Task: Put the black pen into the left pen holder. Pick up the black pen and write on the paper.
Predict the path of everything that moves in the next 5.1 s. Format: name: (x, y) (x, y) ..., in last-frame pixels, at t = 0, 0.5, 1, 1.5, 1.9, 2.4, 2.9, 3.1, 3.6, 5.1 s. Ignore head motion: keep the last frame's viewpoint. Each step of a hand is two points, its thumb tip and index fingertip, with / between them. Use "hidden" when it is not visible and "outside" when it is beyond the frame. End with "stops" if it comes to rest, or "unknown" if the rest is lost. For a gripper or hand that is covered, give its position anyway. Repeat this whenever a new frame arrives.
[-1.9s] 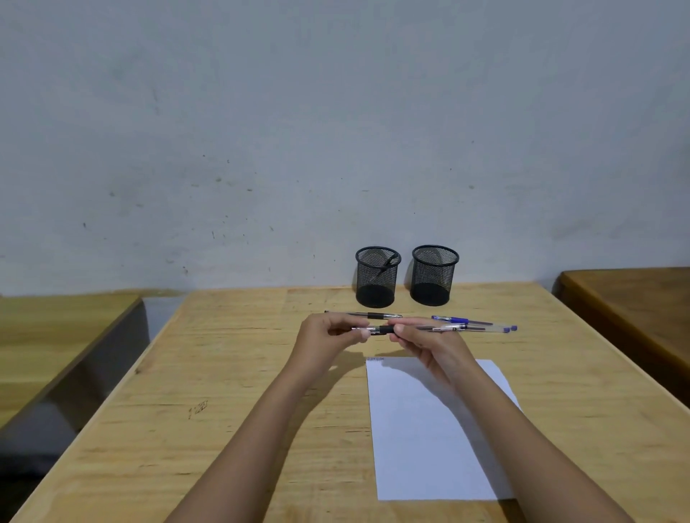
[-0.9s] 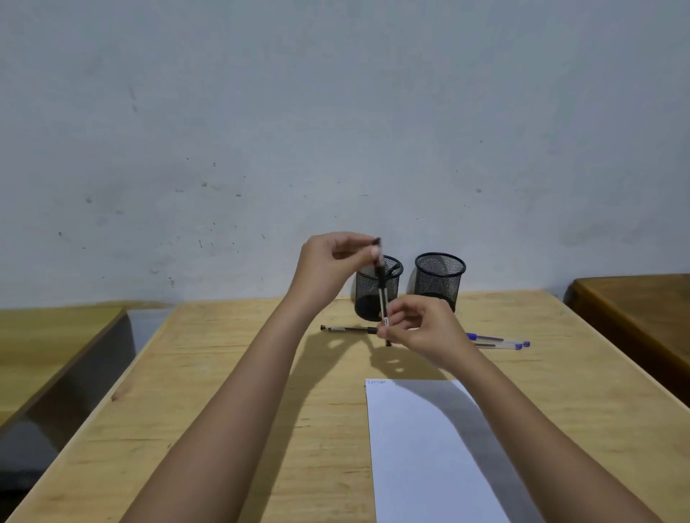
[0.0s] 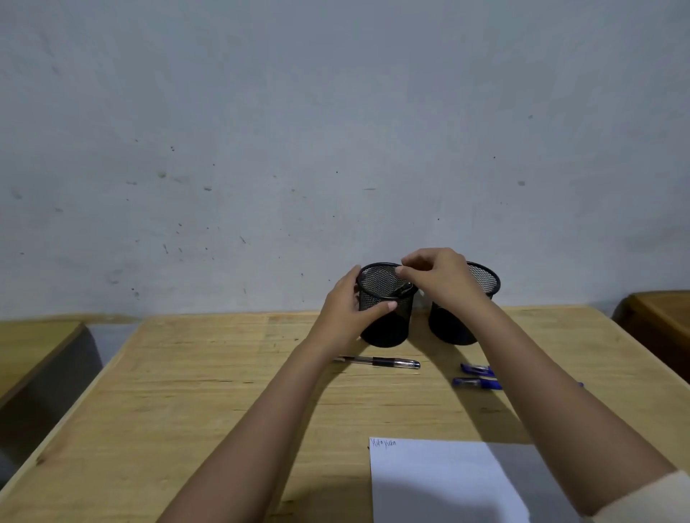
black pen: (374, 361) (374, 361) (346, 351) (401, 381) (517, 370) (465, 401) (450, 407) (448, 405) (451, 415) (445, 412)
clear and black pen cap: (405, 363) (405, 363) (376, 372) (336, 384) (247, 363) (312, 414) (326, 409) (314, 415) stops
left hand: (393, 303)/(380, 276) (341, 382)/(311, 337) (308, 424)/(281, 372) (329, 393)/(337, 380) (236, 366)/(248, 367) (315, 424)/(315, 407) (338, 423)/(329, 388) (395, 503)/(367, 417) stops
right hand: (397, 267)/(400, 261) (412, 364)/(402, 348) (366, 369)/(359, 361) (368, 389)/(376, 377) (467, 364)/(476, 354) (413, 409)/(431, 405) (392, 417)/(402, 408) (388, 410)/(403, 408) (401, 430)/(426, 430) (402, 426)/(430, 432)

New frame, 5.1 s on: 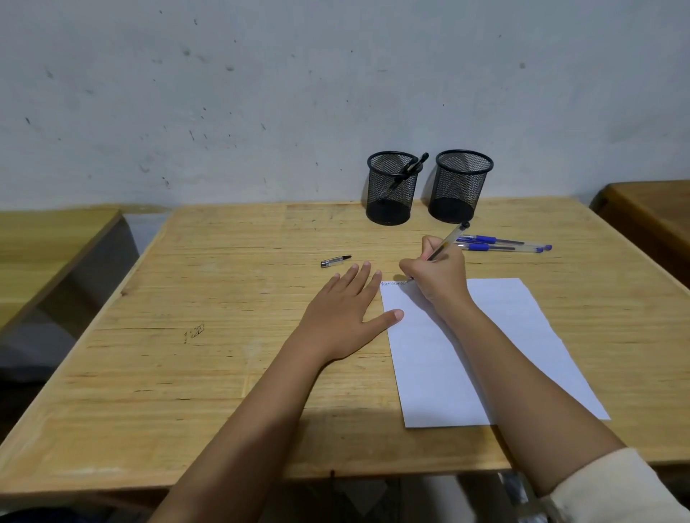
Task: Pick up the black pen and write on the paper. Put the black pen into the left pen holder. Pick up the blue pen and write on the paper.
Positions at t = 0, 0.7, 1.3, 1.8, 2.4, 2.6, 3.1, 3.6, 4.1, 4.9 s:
black pen: (440, 250) (448, 239) (462, 233) (462, 231) (447, 219) (403, 236) (465, 148) (435, 117) (411, 156) (391, 167)
clear and black pen cap: (335, 261) (335, 261) (355, 248) (392, 236) (390, 223) (355, 224) (493, 93) (460, 83) (413, 130) (381, 142)
left hand: (397, 309)/(380, 266) (390, 287)/(369, 248) (359, 258)/(363, 252) (405, 245)/(408, 229) (385, 234)/(387, 221) (360, 229)/(363, 213) (392, 125)/(390, 119) (408, 172)/(396, 155) (407, 172)/(397, 149) (368, 264)/(350, 235)
right hand: (405, 267)/(427, 264) (420, 232)/(418, 228) (438, 229)/(425, 229) (438, 229)/(426, 230) (443, 220)/(431, 214) (433, 251)/(431, 239) (441, 183)/(451, 176) (416, 133)/(420, 128) (413, 142)/(408, 143) (477, 250)/(468, 248)

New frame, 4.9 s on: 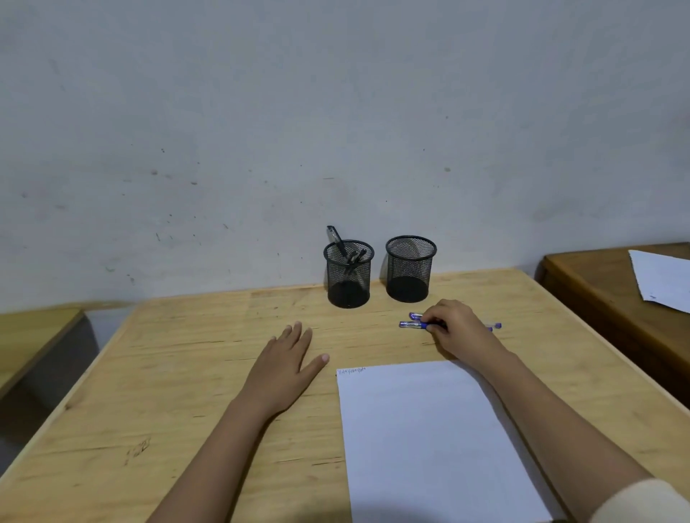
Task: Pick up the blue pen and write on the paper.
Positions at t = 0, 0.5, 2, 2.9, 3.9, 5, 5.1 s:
blue pen: (445, 327) (383, 327) (410, 307) (415, 327) (399, 338) stops
blue pen cap: (410, 325) (340, 327) (274, 318) (286, 347) stops
left hand: (325, 353)/(309, 322) (350, 322)/(357, 326) (278, 326)/(280, 313) (288, 348)/(283, 328) (350, 399)/(346, 358) stops
right hand: (431, 329)/(423, 327) (366, 325)/(357, 323) (384, 312)/(384, 310) (371, 340)/(384, 333) (367, 357)/(386, 352) (373, 354)/(388, 353) (373, 353)/(390, 353)

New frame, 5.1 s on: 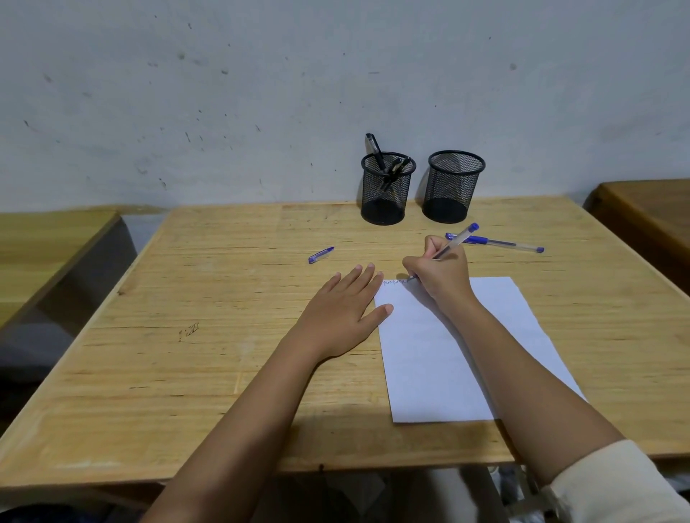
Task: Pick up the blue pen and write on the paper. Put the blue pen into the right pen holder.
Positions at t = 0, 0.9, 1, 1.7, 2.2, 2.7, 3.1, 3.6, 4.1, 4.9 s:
blue pen: (444, 250) (470, 250) (474, 243) (464, 238) (462, 234) (473, 233) (498, 233) (493, 206) (509, 178) (479, 167)
blue pen cap: (321, 254) (321, 254) (321, 254) (368, 246) (401, 238) (415, 225) (442, 223) (445, 195) (516, 135) (491, 139)
left hand: (387, 304)/(381, 268) (386, 301)/(380, 268) (375, 280)/(367, 257) (379, 256)/(380, 248) (411, 248)/(405, 234) (419, 230)/(420, 225) (443, 233)/(447, 226) (443, 205)/(445, 196) (506, 135)/(504, 136) (474, 170)/(434, 153)
right hand: (409, 265)/(429, 264) (424, 248)/(442, 247) (432, 237)/(440, 235) (431, 238)/(427, 237) (433, 237)/(430, 231) (444, 237)/(439, 226) (466, 237)/(463, 229) (521, 211)/(511, 199) (498, 218)/(502, 204) (473, 155)/(467, 160)

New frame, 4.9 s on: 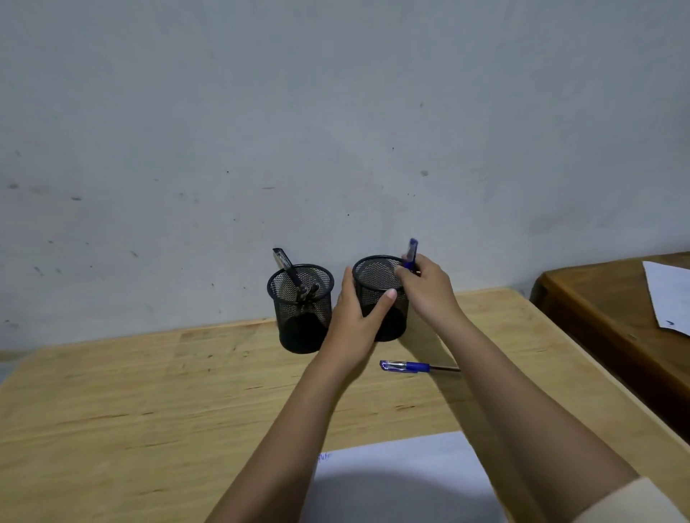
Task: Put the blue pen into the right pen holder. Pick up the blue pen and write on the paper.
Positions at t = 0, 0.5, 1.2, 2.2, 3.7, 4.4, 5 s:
blue pen: (433, 368) (433, 368) (435, 379) (539, 400) (387, 420) (370, 415) (378, 413)
blue pen cap: (394, 366) (394, 366) (383, 373) (84, 388) (230, 433) stops
left hand: (399, 289)/(356, 262) (391, 345)/(369, 306) (380, 371)/(387, 371) (74, 393)/(90, 383) (321, 515)/(306, 429) stops
right hand: (399, 263)/(395, 267) (439, 319)/(438, 302) (433, 376)/(418, 373) (483, 383)/(484, 371) (335, 427)/(363, 435) (334, 437)/(358, 439) (336, 435)/(352, 439)

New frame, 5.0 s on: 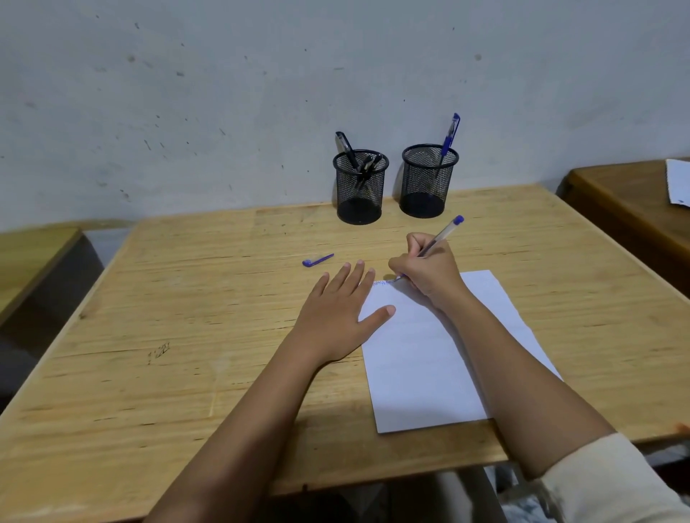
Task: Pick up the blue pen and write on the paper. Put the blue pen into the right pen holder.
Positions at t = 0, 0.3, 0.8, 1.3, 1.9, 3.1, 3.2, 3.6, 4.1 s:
blue pen: (430, 246) (432, 246) (430, 246) (439, 242) (444, 221) (444, 226) (433, 234) (440, 215) (527, 125)
blue pen cap: (318, 260) (318, 260) (318, 260) (318, 260) (337, 252) (388, 230) (376, 233) (425, 165) (579, 102)
left hand: (388, 305)/(372, 264) (388, 306)/(372, 264) (387, 306)/(371, 265) (385, 301)/(367, 255) (335, 256)/(342, 246) (391, 235)/(391, 223) (381, 234)/(381, 223) (432, 170)/(435, 147) (448, 177)/(420, 160)
right hand: (395, 267)/(408, 266) (397, 266)/(416, 263) (397, 265)/(420, 263) (403, 239)/(406, 235) (414, 220)/(404, 214) (442, 227)/(429, 219) (453, 235)/(440, 226) (435, 244)/(432, 227) (502, 127)/(507, 128)

